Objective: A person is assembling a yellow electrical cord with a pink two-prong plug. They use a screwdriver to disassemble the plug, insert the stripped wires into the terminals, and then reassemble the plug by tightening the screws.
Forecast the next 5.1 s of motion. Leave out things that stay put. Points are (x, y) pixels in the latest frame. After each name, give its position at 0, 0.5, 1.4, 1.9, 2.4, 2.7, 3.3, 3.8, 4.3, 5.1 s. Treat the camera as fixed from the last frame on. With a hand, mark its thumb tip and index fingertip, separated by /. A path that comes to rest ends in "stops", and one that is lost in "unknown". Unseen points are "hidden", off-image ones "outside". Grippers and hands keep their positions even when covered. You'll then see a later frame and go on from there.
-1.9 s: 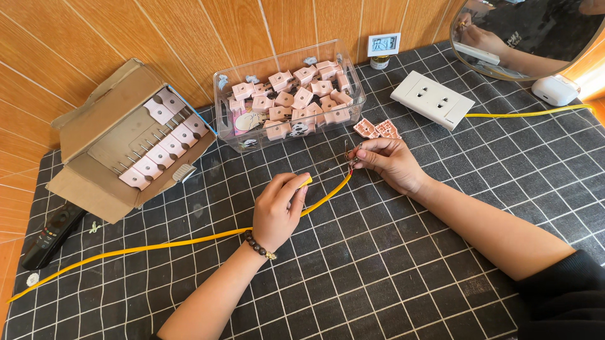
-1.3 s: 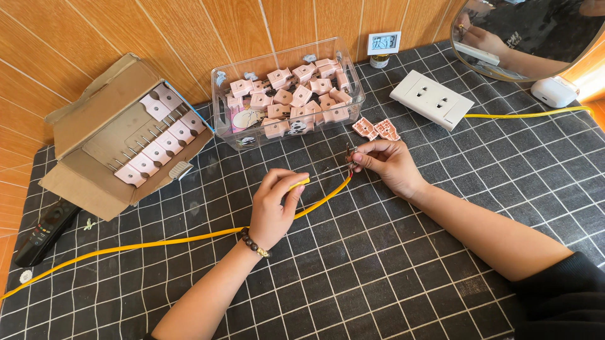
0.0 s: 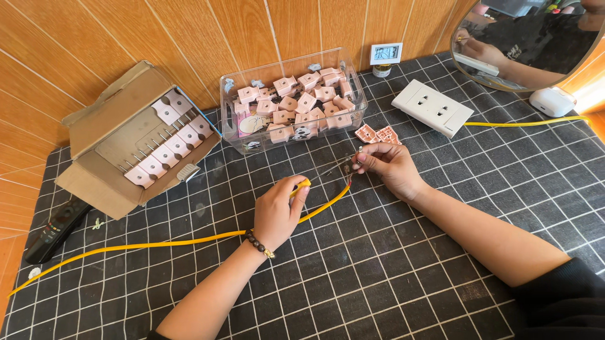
yellow-handled screwdriver: (310, 181) (328, 213) (311, 183) (310, 182) (312, 183) (311, 182) (310, 184) (310, 184) (309, 188) (313, 188)
left hand: (306, 188)/(305, 180) (320, 213)/(317, 207) (306, 188)/(307, 181) (304, 187)/(307, 179) (305, 187)/(308, 180) (303, 188)/(306, 181) (301, 186)/(307, 181) (301, 181)/(305, 177) (298, 183)/(304, 185) (320, 199)/(305, 188)
right hand: (358, 155)/(355, 154) (362, 153)/(361, 143) (359, 156)/(352, 157) (356, 158)/(349, 158) (355, 158)/(350, 159) (356, 157)/(351, 158) (354, 162)/(349, 164) (353, 163)/(349, 165) (352, 164)/(348, 165) (356, 156)/(350, 158)

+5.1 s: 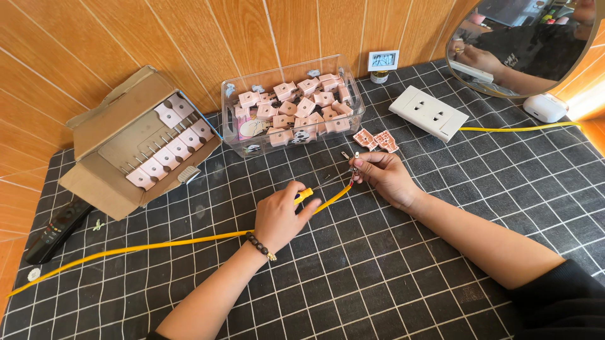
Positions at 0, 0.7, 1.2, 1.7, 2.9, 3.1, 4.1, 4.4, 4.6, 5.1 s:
yellow-handled screwdriver: (312, 191) (313, 197) (327, 243) (324, 243) (320, 234) (321, 234) (296, 201) (313, 217) (317, 221) (308, 196)
yellow electrical cord: (190, 242) (186, 237) (178, 227) stops
pink plug shell half: (387, 142) (387, 142) (387, 142) (387, 142) (337, 204) (337, 206) (343, 191) (338, 204) (337, 205) (354, 175)
metal plug prong with screw terminal: (355, 163) (364, 157) (337, 220) (335, 214) (331, 202) (331, 204) (331, 186) (328, 203) (328, 205) (343, 169)
left hand: (318, 202)/(304, 191) (303, 202)/(305, 191) (321, 210)/(338, 204) (322, 212)/(330, 210) (317, 206)/(325, 200) (316, 206)/(325, 200) (308, 195)/(311, 177) (323, 204)/(325, 197) (325, 202)/(327, 198) (316, 198)/(308, 180)
right hand: (354, 159)/(348, 161) (372, 144)/(366, 145) (333, 218)/(331, 211) (379, 149)/(398, 131) (332, 212)/(327, 207) (332, 213)/(325, 207) (339, 192)/(333, 188) (332, 210)/(324, 201) (332, 214)/(324, 199) (348, 179)/(344, 167)

